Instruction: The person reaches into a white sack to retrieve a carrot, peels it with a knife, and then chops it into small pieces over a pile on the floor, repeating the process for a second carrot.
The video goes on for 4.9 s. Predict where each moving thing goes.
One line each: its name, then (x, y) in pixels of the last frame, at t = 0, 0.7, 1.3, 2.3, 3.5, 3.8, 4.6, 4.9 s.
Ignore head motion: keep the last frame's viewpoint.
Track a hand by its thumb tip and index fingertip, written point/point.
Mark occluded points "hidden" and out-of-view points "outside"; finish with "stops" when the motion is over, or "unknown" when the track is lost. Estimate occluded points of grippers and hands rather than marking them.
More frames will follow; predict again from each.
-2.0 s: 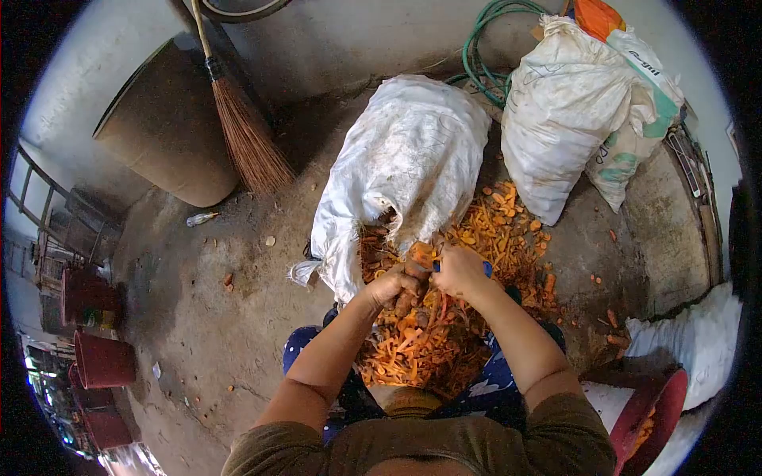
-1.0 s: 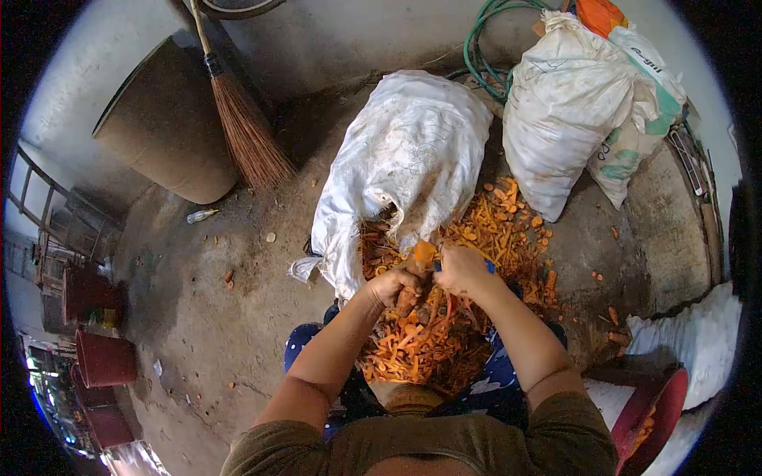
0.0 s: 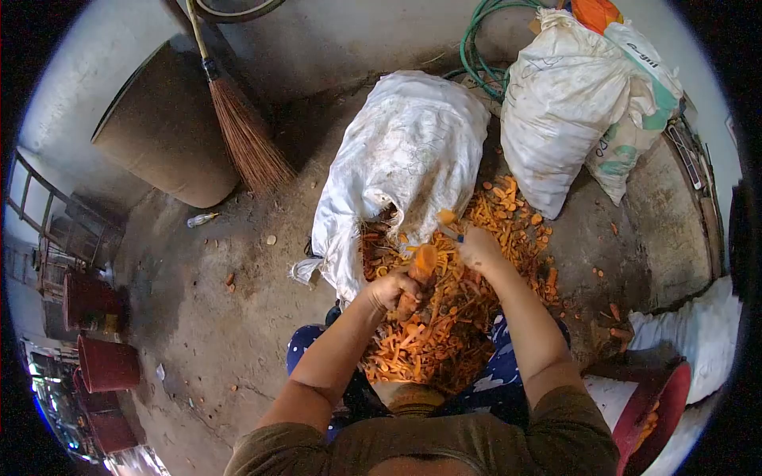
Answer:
large carrot: (417, 275) (415, 269) (405, 265) (410, 261) (417, 249) (416, 250) (417, 251) (421, 256)
blue-handled knife: (460, 238) (436, 268) (450, 247) (456, 246) (454, 242) (434, 257) (433, 261) (454, 250)
orange-red peeler: (455, 304) (455, 305) (470, 289) (469, 291) (455, 261) hidden hidden hidden
left hand: (418, 293)/(425, 284) (414, 286)/(425, 276) (409, 276)/(413, 275) (418, 274)/(420, 273) (421, 268)/(408, 251) (416, 266)/(406, 259) (411, 270)/(406, 264) (415, 275)/(411, 269)
right hand: (453, 249)/(466, 247) (435, 281)/(444, 269) (444, 259)/(427, 235) (439, 256)/(437, 239) (435, 231)/(437, 240) (431, 265)/(450, 264) (436, 269)/(450, 259) (457, 250)/(468, 254)

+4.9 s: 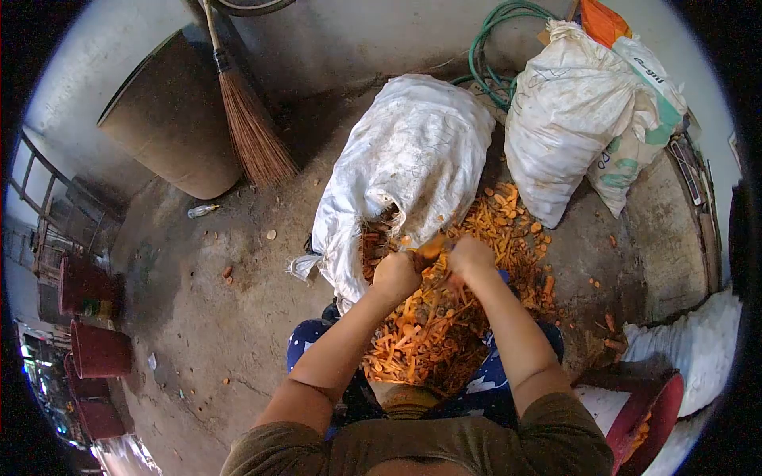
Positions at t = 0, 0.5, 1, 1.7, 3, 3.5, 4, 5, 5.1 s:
large carrot: (423, 255) (419, 261) (401, 239) (423, 258) (412, 248) stops
blue-handled knife: (455, 251) (471, 280) (434, 258) (456, 220) (449, 239) (430, 254) (438, 247) (457, 240) (455, 241)
orange-red peeler: hidden (467, 270) (432, 301) (439, 257) hidden hidden hidden (465, 278) (461, 282)
left hand: (416, 273)/(413, 267) (415, 273)/(414, 257) (385, 225)/(397, 225) (414, 243)/(429, 244) (404, 236)/(421, 234) (403, 236)/(418, 236) (405, 237)/(419, 239) (399, 235)/(416, 233) (399, 233)/(415, 231)
right hand: (458, 251)/(469, 256) (445, 250)/(441, 255) (421, 252)/(436, 248) (444, 221)/(460, 211) (443, 254)/(455, 248) (430, 272)/(444, 264) (442, 256)/(453, 252) (455, 249)/(458, 236) (447, 251)/(449, 239)

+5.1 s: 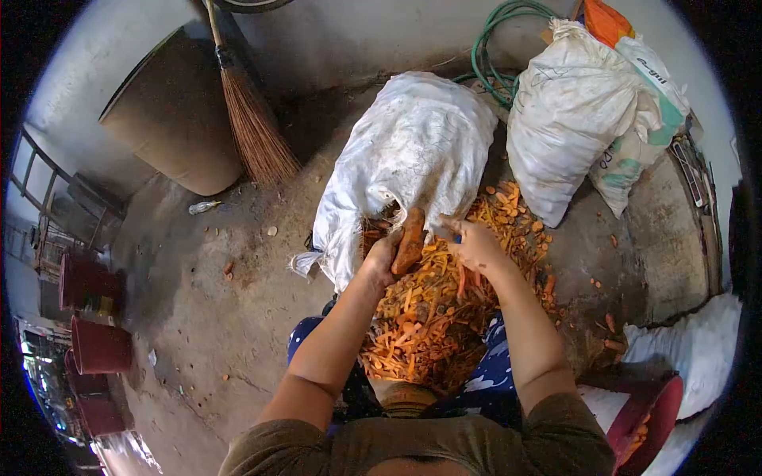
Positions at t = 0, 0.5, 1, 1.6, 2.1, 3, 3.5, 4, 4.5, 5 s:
large carrot: (410, 243) (407, 236) (395, 221) (411, 240) (416, 252) (437, 275) (441, 285) (438, 282) (435, 278) (433, 276)
blue-handled knife: (456, 238) (449, 242) (443, 289) (431, 255) (442, 242) (459, 222) (501, 208) (459, 223) (478, 218) (514, 204)
orange-red peeler: (462, 280) (456, 284) (446, 275) (444, 294) (444, 280) hidden hidden hidden (457, 253) hidden
left hand: (400, 230)/(416, 228) (395, 225)/(411, 223) (383, 219)/(390, 202) (398, 225)/(413, 225) (411, 237)/(424, 237) (432, 252)/(447, 258) (437, 268)/(452, 277) (433, 264)/(449, 267) (429, 259)/(445, 265) (425, 263)/(441, 267)
right hand: (447, 248)/(450, 236) (437, 248)/(444, 227) (428, 252)/(418, 260) (428, 267)/(437, 244) (444, 249)/(455, 241) (454, 224)/(473, 201) (494, 211)/(521, 205) (449, 226)/(469, 212) (463, 212)/(481, 204) (506, 199)/(531, 205)

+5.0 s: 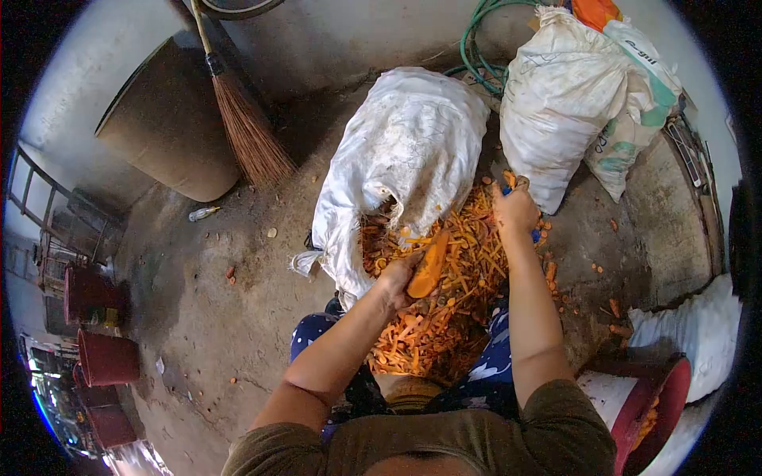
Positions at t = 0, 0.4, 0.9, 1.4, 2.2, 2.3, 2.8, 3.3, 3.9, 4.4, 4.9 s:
large carrot: (429, 265) (432, 265) (432, 264) (437, 271) (420, 250) (423, 251) (430, 242) (426, 240) (399, 223) (426, 247) (447, 277)
blue-handled knife: (506, 189) (455, 211) (496, 191) (476, 198) (489, 192) (489, 192) (484, 196) (484, 199) (450, 228) (476, 199) (510, 189)
orange-red peeler: hidden hidden hidden hidden hidden hidden (477, 235) (477, 241) (459, 268) hidden hidden
left hand: (420, 252)/(436, 256) (426, 251)/(442, 252) (422, 253)/(437, 256) (429, 254)/(443, 254) (402, 241)/(426, 240) (409, 244)/(427, 236) (426, 253)/(424, 235) (423, 247)/(424, 234) (382, 217)/(394, 206) (415, 239)/(427, 242) (438, 261)/(451, 270)
right hand: (497, 185)/(524, 190) (446, 212)/(470, 204) (488, 188)/(514, 192) (466, 199)/(492, 192) (474, 187)/(493, 193) (473, 186)/(494, 190) (466, 196)/(483, 198) (467, 197)/(484, 205) (432, 235)/(449, 231) (463, 198)/(481, 194) (502, 187)/(522, 190)

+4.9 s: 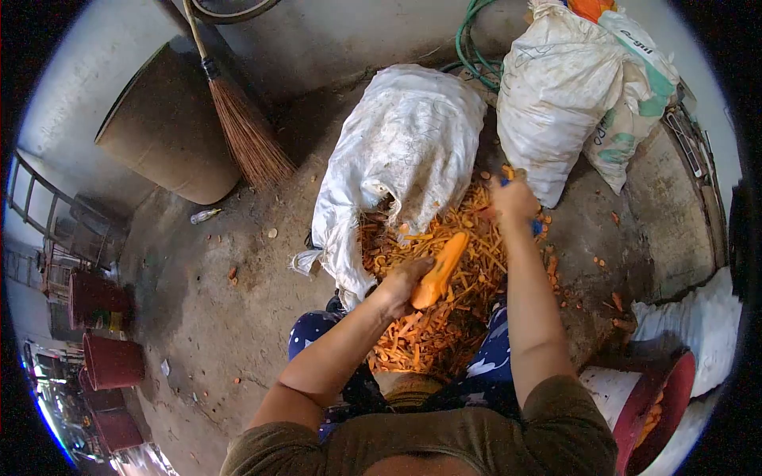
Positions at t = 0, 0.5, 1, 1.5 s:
large carrot: (439, 271) (426, 252) stops
blue-handled knife: (504, 182) (450, 205) (497, 181) (447, 208)
left hand: (430, 256)/(444, 264) (415, 244)/(430, 248) (418, 252)/(431, 260) (421, 244)/(437, 251)
right hand: (495, 180)/(516, 183) (440, 207)/(459, 194) (486, 182)/(506, 194) (438, 210)/(457, 199)

